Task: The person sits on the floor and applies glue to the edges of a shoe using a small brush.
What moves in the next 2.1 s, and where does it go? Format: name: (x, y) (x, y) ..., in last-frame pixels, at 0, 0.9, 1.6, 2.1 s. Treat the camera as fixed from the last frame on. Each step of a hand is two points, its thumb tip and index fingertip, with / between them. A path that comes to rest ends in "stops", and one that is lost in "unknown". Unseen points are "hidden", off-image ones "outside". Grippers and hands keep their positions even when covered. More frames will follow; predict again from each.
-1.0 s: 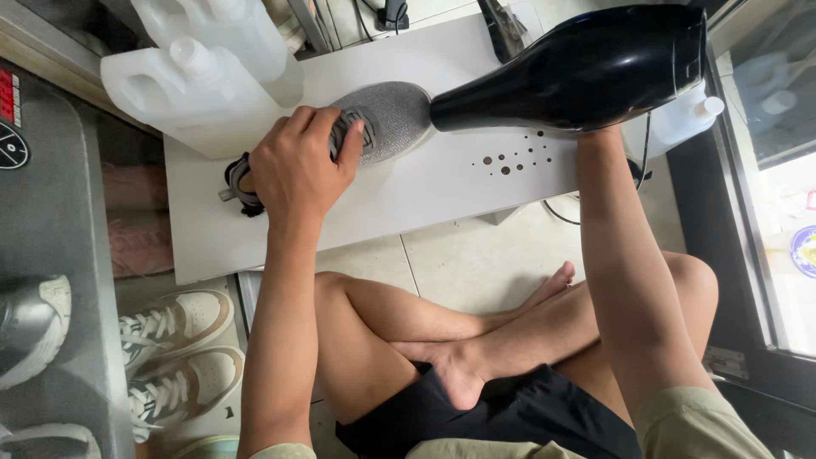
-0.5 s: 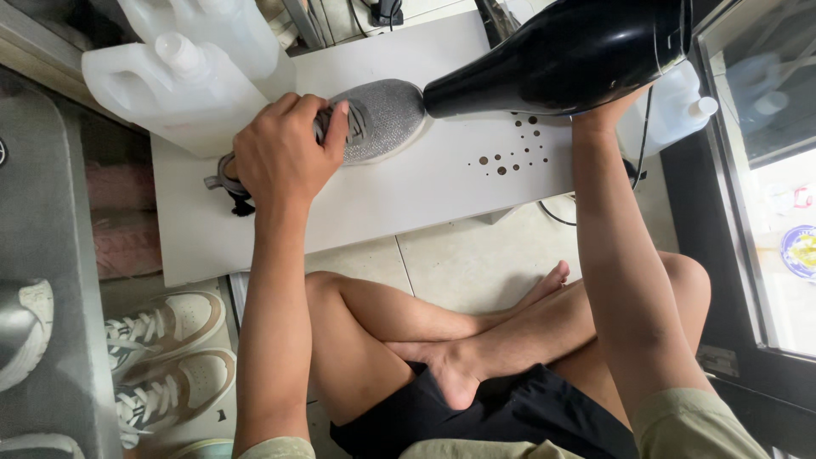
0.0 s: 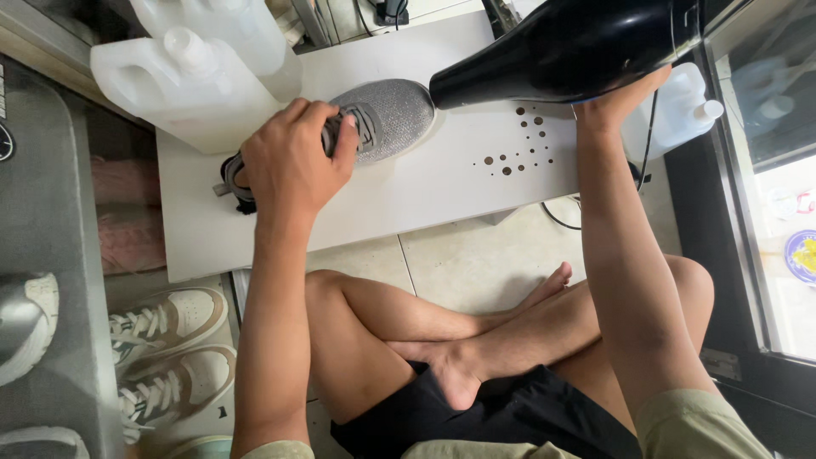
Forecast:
black hair dryer: (587, 45) (564, 22) (566, 12) (560, 22)
left hand: (347, 122)/(332, 126) (356, 101)/(347, 126) (357, 85)/(314, 95) (371, 89)/(320, 106)
right hand: (645, 42)/(639, 68) (590, 64)/(613, 61) (589, 71)/(608, 61) (584, 67)/(611, 57)

